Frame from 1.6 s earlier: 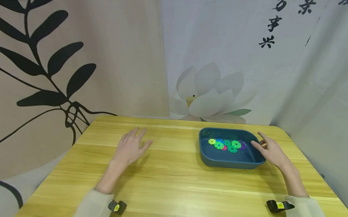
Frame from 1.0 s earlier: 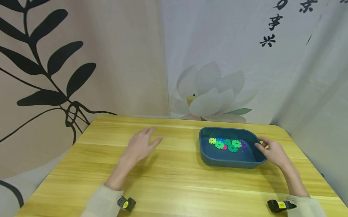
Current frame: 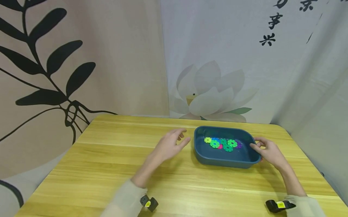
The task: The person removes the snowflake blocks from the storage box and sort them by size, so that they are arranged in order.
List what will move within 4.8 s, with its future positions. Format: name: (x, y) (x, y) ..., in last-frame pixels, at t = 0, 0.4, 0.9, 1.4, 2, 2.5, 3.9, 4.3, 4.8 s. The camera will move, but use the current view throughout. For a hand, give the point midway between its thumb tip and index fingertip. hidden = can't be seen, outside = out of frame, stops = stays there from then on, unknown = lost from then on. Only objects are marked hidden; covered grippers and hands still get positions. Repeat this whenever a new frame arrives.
yellow snowflake block: (208, 140) (208, 140) hidden hidden (209, 142) (211, 145) (201, 127) (193, 124) (185, 128)
left hand: (186, 135) (196, 138) (209, 143) (211, 140) (206, 141) (206, 143) (197, 126) (189, 123) (181, 126)

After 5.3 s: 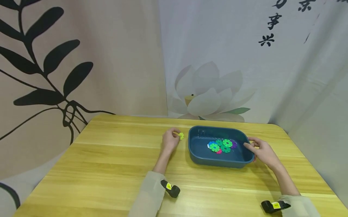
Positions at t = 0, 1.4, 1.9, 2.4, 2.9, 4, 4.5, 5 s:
white snowflake block: (208, 146) (208, 146) (208, 146) (208, 146) (208, 146) (212, 147) (209, 144) (209, 133)
left hand: (176, 135) (183, 129) (196, 131) (207, 138) (208, 137) (209, 147) (206, 142) (206, 131)

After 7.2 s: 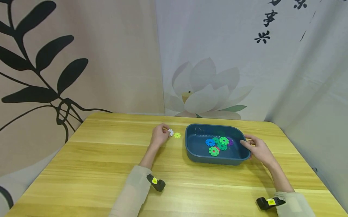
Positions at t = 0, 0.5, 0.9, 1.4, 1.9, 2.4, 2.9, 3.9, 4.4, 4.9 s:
left hand: (166, 131) (165, 132) (164, 130) (174, 125) (188, 127) (201, 134) (214, 142) (214, 144) (211, 150) (212, 152)

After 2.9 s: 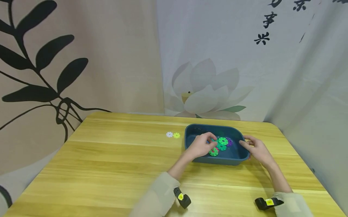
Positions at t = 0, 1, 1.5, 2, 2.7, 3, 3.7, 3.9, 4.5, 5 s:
pink snowflake block: (216, 150) (216, 150) (213, 152) (214, 152) (216, 140) (215, 136) (200, 130) (196, 129) (175, 127) (163, 132)
left hand: (214, 142) (213, 144) (210, 150) (211, 152) (213, 140) (211, 136) (197, 129) (192, 128) (172, 126) (161, 130)

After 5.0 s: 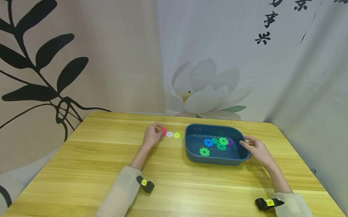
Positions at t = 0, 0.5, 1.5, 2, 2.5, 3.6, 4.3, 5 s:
left hand: (161, 130) (158, 132) (161, 128) (174, 126) (193, 131) (215, 139) (213, 142) (214, 137)

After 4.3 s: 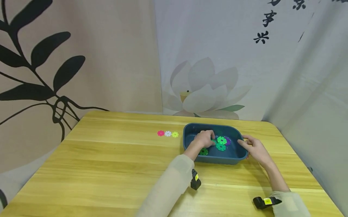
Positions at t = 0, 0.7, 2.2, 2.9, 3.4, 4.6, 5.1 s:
teal green snowflake block: (214, 142) (216, 138) (187, 127) (169, 127) (158, 127) (154, 132) (155, 133)
left hand: (211, 141) (212, 136) (184, 126) (166, 126) (154, 126) (149, 131) (149, 129)

